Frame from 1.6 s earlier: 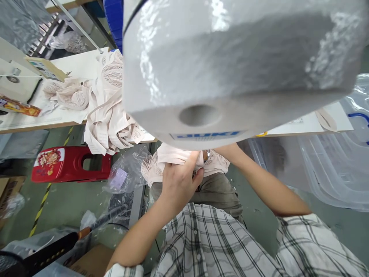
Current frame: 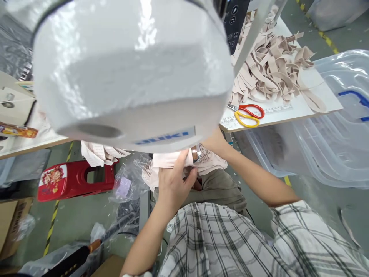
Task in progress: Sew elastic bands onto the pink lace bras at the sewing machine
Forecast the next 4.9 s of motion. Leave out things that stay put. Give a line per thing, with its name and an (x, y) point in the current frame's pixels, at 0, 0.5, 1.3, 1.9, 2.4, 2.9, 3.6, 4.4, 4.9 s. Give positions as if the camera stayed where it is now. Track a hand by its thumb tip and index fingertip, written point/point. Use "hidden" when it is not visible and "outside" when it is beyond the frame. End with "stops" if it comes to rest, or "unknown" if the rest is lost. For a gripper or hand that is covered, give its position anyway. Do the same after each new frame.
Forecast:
pink lace bra: (180, 159) (199, 171) (207, 169) (205, 165) (202, 170) (194, 174) (192, 172) (186, 173) (184, 173)
red and yellow scissors: (246, 115) (246, 115) (246, 115) (246, 115) (240, 119) (222, 194) (213, 192) (208, 190) (217, 187)
left hand: (192, 166)/(186, 147) (224, 195)/(207, 175) (207, 175)/(204, 187) (201, 174)/(197, 185) (194, 173)/(193, 182) (190, 172)/(191, 182) (190, 175)/(191, 184) (183, 175)/(185, 185) (180, 173)/(182, 184)

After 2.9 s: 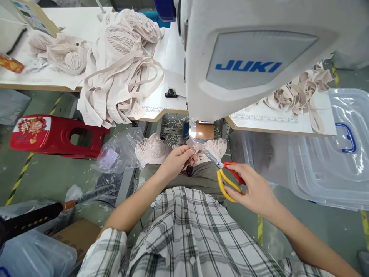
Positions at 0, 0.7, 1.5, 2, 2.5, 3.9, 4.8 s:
pink lace bra: (202, 152) (200, 150) (194, 149) (192, 149) (192, 154) (192, 137) (191, 134)
red and yellow scissors: (225, 174) (216, 171) (211, 170) (219, 170) (264, 112) stops
left hand: (199, 149)/(196, 159) (197, 152)/(195, 161) (191, 150)/(189, 160) (188, 148)/(186, 159) (197, 159)/(197, 169) (203, 154)/(207, 133) (199, 148)/(206, 126)
right hand: (227, 184)/(224, 170) (218, 177)/(214, 166) (211, 175)/(207, 162) (217, 172)/(214, 164) (213, 154)/(211, 146) (212, 111)/(210, 112) (209, 107)/(207, 110)

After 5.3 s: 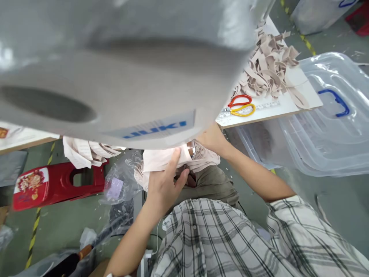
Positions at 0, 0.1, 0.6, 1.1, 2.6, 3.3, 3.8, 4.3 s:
pink lace bra: (173, 158) (175, 158) (175, 158) (181, 158) (205, 171) (204, 172) (246, 178) (199, 157)
left hand: (186, 168)/(180, 145) (187, 168)/(173, 145) (189, 168)/(175, 147) (191, 168)/(181, 146) (203, 189)/(204, 195) (201, 192)/(200, 186) (177, 173)/(179, 164) (164, 174)/(163, 167)
right hand: (184, 126)/(183, 126) (187, 124)/(186, 123) (194, 141)/(200, 139) (196, 151)/(201, 148) (214, 182)/(213, 186) (211, 179)/(209, 180) unknown

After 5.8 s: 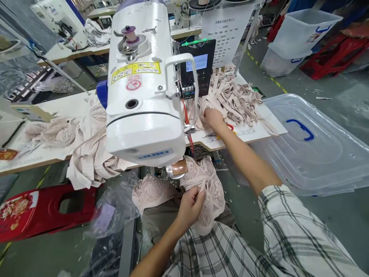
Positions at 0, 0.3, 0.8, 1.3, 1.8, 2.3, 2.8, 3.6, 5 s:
pink lace bra: (205, 191) (202, 191) (190, 197) (171, 187) (165, 190) (165, 183) (168, 182) (174, 179) (182, 175)
pink elastic band: (203, 117) (204, 124) (202, 174) (182, 166) (180, 167) (175, 168) hidden hidden hidden
left hand: (204, 190)/(198, 201) (198, 189)/(200, 187) (199, 184)/(204, 188) (175, 177)/(178, 166) (174, 178)/(179, 169) (176, 173)/(182, 167) (176, 171)/(182, 166) (177, 171)/(182, 166) (171, 177)/(168, 170)
right hand: (200, 119)/(203, 117) (203, 124)/(212, 123) (199, 171)/(196, 172) (179, 156)/(185, 158) (172, 150)/(179, 151) (173, 151)/(179, 150) (178, 151)/(185, 150) (177, 150)/(182, 150) (179, 148)/(179, 149)

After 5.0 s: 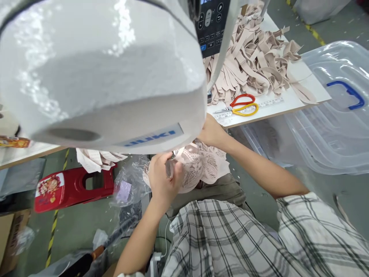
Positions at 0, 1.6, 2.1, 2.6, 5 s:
pink lace bra: (195, 163) (197, 160) (192, 163) (193, 164) (199, 222)
left hand: (179, 162)/(176, 154) (192, 164)/(188, 150) (173, 151)/(173, 157) (177, 150)/(172, 153) (188, 206)/(193, 203)

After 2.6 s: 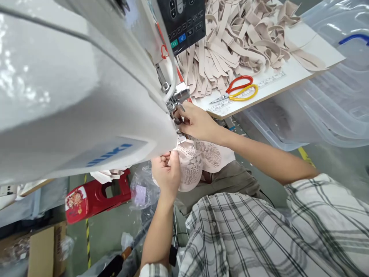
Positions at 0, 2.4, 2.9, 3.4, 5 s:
pink lace bra: (191, 163) (208, 220) (228, 265) (224, 243) (206, 201)
pink elastic band: (182, 141) hidden hidden (249, 254) (201, 199)
left hand: (173, 151)/(169, 155) (193, 207)/(197, 203) (230, 252)/(223, 265) (223, 240)/(226, 241) (204, 193)/(203, 191)

